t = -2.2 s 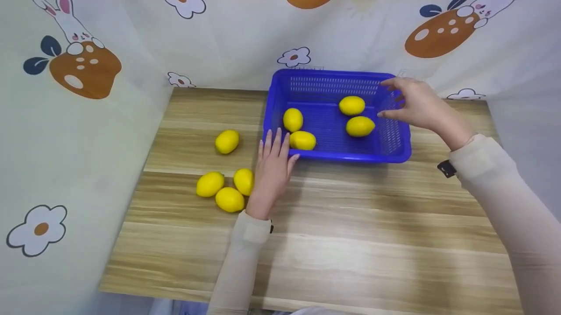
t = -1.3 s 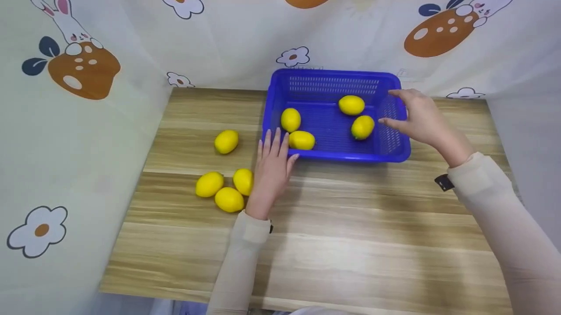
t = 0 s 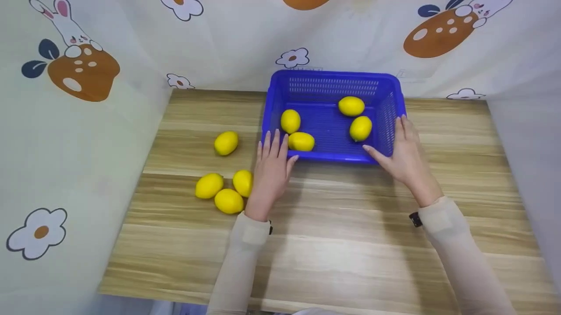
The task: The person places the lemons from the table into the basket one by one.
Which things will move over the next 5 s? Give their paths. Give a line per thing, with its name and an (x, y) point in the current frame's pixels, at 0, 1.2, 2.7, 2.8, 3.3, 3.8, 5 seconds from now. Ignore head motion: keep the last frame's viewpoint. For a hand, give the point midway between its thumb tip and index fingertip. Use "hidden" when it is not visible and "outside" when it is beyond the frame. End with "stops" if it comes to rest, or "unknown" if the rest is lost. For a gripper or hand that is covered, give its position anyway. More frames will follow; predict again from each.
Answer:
left hand: (288, 148) (285, 151) (235, 193) (234, 195) (231, 200) (231, 200) (235, 202)

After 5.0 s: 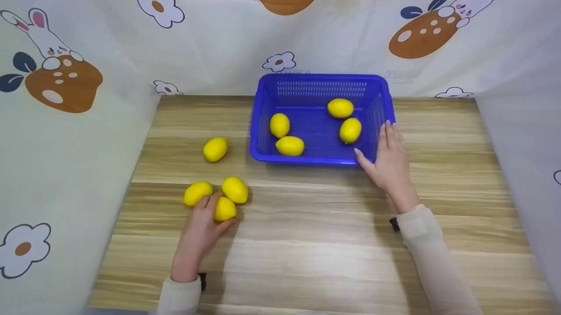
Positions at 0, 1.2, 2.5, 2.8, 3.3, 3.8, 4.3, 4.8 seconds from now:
yellow lemon: (223, 208) (237, 197) (273, 165) (279, 158) (292, 148) (299, 138) (307, 126) (315, 117)
left hand: (225, 209) (237, 198) (274, 166) (281, 160) (294, 151) (302, 140) (310, 129) (318, 121)

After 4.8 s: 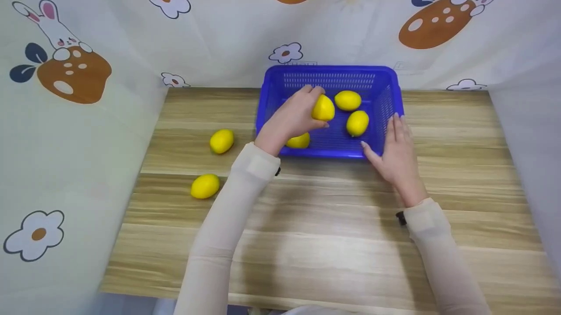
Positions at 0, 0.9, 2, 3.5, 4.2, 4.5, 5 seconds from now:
yellow lemon: (322, 108) (331, 98) (367, 121) stops
left hand: (324, 113) (333, 99) (330, 101) (316, 127) (307, 141) (300, 148) (287, 155)

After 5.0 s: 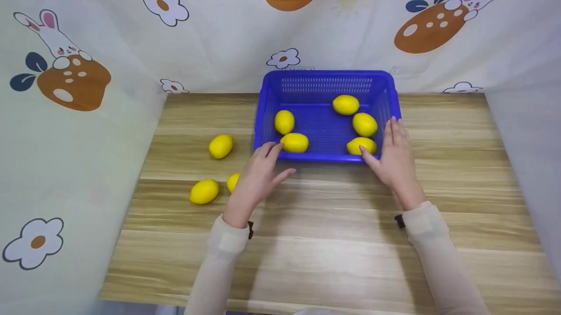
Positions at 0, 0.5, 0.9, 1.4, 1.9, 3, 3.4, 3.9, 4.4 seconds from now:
yellow lemon: (235, 184) (235, 184) (235, 184) (235, 184) (241, 186) (249, 183) (249, 183) (248, 181) (247, 177)
left hand: (285, 159) (270, 168) (259, 175) (248, 184) (244, 189) (251, 185) (251, 186) (250, 185) (249, 182)

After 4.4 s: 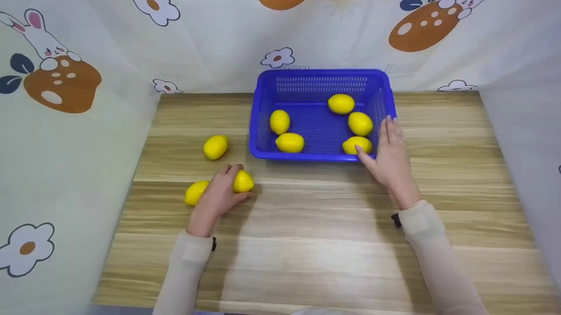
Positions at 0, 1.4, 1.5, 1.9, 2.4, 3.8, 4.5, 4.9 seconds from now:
yellow lemon: (240, 181) (243, 158) (244, 155) (247, 147) (254, 137) (277, 107) (289, 99) (299, 96)
left hand: (244, 183) (243, 161) (245, 159) (250, 151) (258, 141) (279, 114) (292, 105) (300, 102)

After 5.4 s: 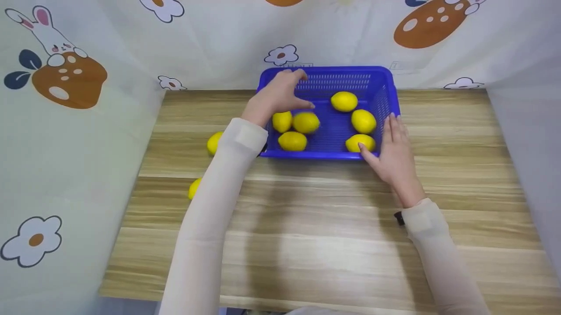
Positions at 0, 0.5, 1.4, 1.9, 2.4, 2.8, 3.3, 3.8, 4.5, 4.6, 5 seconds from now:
left hand: (307, 95) (301, 99) (289, 115) (283, 125) (272, 133) (258, 142) (243, 154) (227, 165) (214, 177) (212, 179) (208, 184)

